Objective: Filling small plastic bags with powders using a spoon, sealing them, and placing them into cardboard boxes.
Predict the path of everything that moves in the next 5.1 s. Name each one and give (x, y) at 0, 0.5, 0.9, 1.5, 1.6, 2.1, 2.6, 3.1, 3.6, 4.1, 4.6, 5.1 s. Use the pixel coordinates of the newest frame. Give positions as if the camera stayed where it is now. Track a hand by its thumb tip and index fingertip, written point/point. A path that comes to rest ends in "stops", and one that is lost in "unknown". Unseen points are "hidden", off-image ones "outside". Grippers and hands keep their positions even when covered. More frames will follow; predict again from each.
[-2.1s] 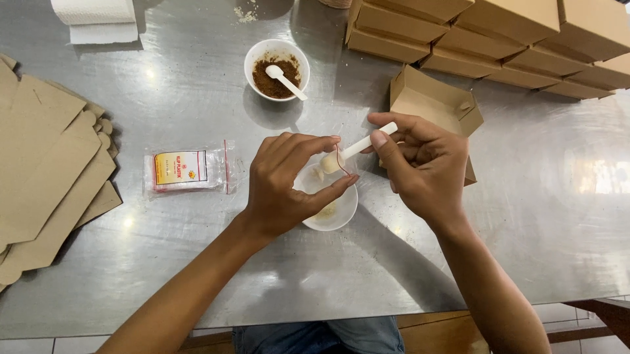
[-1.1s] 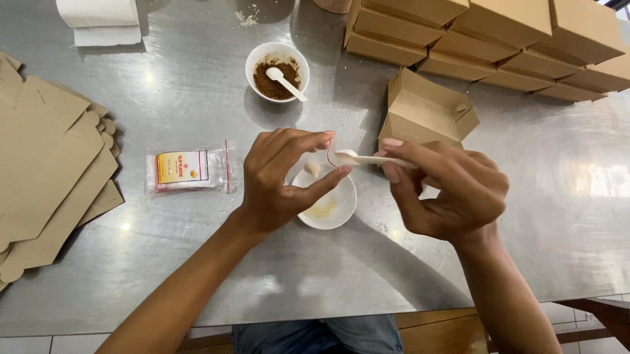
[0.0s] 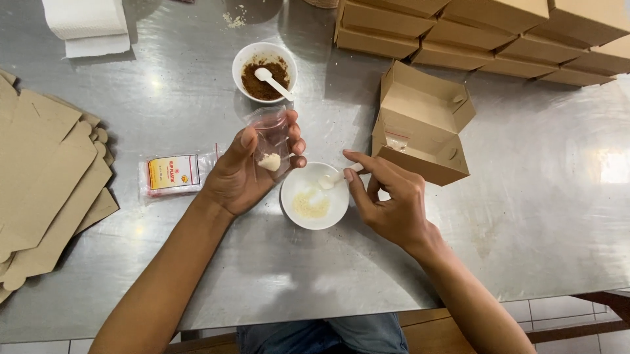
white plastic spoon: (340, 177) (324, 191) (357, 167) (384, 131) (378, 133) (355, 153) (348, 162) (331, 204) (211, 82) stops
small zip bag of pale powder: (272, 143) (282, 137) (290, 130) (309, 155) (309, 155) (312, 161) (312, 159) (279, 116) (231, 100) (110, 70) (75, 68) (205, 82)
white bowl of pale powder: (315, 196) (315, 196) (315, 196) (315, 196) (315, 196) (315, 196) (315, 196) (315, 196) (310, 196) (267, 152) (194, 69) (197, 67)
left hand: (251, 129)/(297, 116) (284, 142)/(295, 114) (309, 148)/(297, 107) (332, 168)/(315, 133) (335, 169)/(316, 133) (340, 173)/(321, 142) (336, 170)/(318, 136) (295, 126)/(281, 101) (212, 81)/(249, 79) (62, 50)/(90, 103) (17, 59)/(79, 55) (179, 72)/(220, 59)
right hand: (353, 170)/(345, 153) (335, 178)/(329, 163) (374, 156)/(371, 139) (406, 117)/(403, 102) (397, 122)/(395, 106) (363, 149)/(363, 134) (361, 164)/(357, 165) (341, 213)/(331, 215) (310, 231)/(316, 155) (274, 191)/(265, 112) (192, 110)/(194, 34) (269, 87)/(244, 58)

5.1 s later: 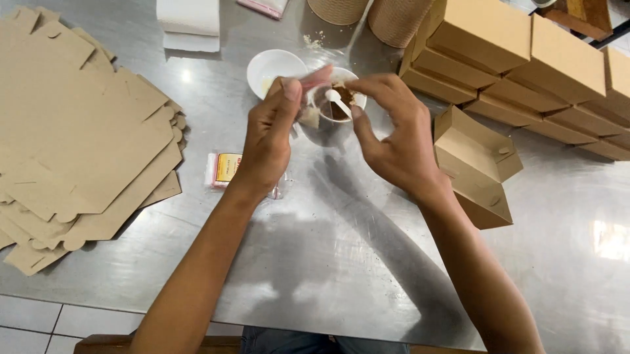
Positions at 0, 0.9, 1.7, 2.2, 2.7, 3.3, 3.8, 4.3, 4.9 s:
small zip bag of pale powder: (313, 98) (390, 171) (385, 194) (380, 206) (379, 206) (386, 210) (392, 207) (393, 210) (386, 205)
left hand: (297, 87)/(329, 81) (380, 187)/(386, 169) (386, 183)/(387, 178) (393, 191)/(394, 184) (392, 191)/(393, 186) (389, 194)/(388, 190) (384, 192)/(384, 187) (389, 195)/(386, 194) (378, 192)/(376, 190)
right hand: (355, 111)/(343, 83) (394, 186)/(393, 183) (400, 187)/(398, 182) (396, 190)/(394, 187) (397, 192)/(396, 188) (395, 193)/(395, 186) (403, 189)/(400, 186) (396, 197)/(390, 191) (399, 193)/(391, 188)

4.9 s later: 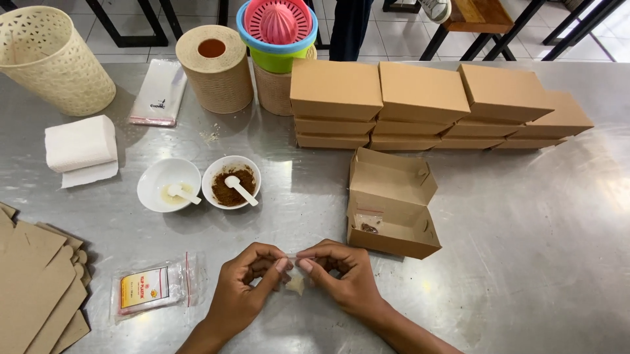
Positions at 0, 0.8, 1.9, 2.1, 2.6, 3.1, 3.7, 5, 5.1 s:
small zip bag of pale powder: (295, 277) (291, 276) (296, 268) (297, 270) (337, 285) (480, 211) (390, 274) (346, 260) (346, 260)
brown cardboard box with hinged lid: (392, 204) (392, 204) (392, 204) (392, 204) (392, 204) (393, 209) (383, 229) (371, 221) (372, 222)
left hand: (286, 265)/(286, 263) (288, 267)/(288, 266) (291, 273)/(293, 270) (294, 275)/(296, 270) (335, 298)/(333, 265) (380, 255)/(382, 238) (347, 279)/(348, 282) (306, 249)/(315, 218) (325, 276)/(322, 207)
right hand: (301, 263)/(296, 259) (305, 261)/(300, 260) (299, 277)/(295, 266) (301, 271)/(300, 269) (354, 285)/(353, 282) (502, 206)/(498, 204) (405, 259)/(393, 262) (414, 204)/(405, 168) (419, 205)/(403, 170)

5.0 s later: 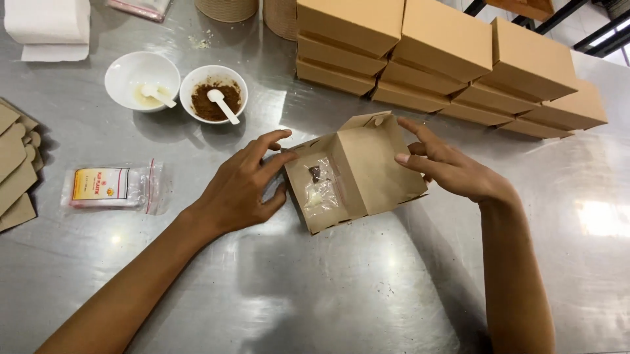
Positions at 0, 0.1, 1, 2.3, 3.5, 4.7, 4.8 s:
brown cardboard box with hinged lid: (354, 172) (356, 173) (352, 185) (342, 188) (334, 175) (333, 169) (333, 169)
left hand: (281, 184)/(297, 154) (294, 212)/(306, 141) (337, 249)/(330, 180) (335, 244)/(326, 182) (339, 234)/(344, 210) (340, 220)/(346, 205) (341, 222)/(346, 206)
right hand: (403, 158)/(403, 122) (408, 160)/(400, 124) (373, 215)/(369, 128) (360, 223)/(352, 157) (364, 216)/(353, 173) (374, 215)/(355, 167) (366, 218)/(352, 170)

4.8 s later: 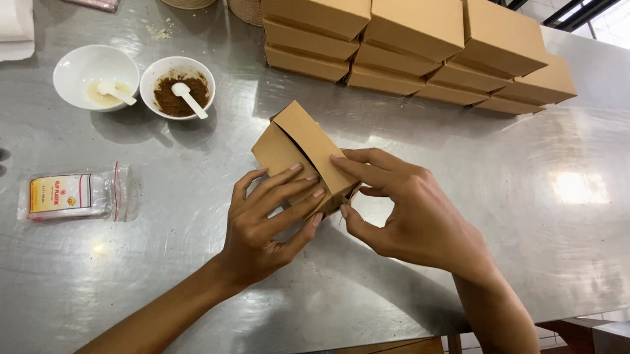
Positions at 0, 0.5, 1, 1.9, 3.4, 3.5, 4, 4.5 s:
brown cardboard box with hinged lid: (306, 159) (299, 162) (311, 165) (308, 173) (444, 162) (454, 156) (608, 69) (573, 57)
left hand: (320, 213)/(324, 197) (325, 219)/(292, 155) (324, 232)/(301, 165) (322, 226)/(299, 161) (408, 181)/(431, 156) (421, 179)/(446, 152) (415, 217)/(429, 165) (416, 215)/(421, 165)
right hand: (344, 207)/(326, 158) (333, 198)/(327, 149) (340, 186)/(338, 141) (337, 209)/(332, 160) (447, 184)/(462, 164) (456, 183)/(470, 163) (602, 98)/outside (568, 80)/(603, 62)

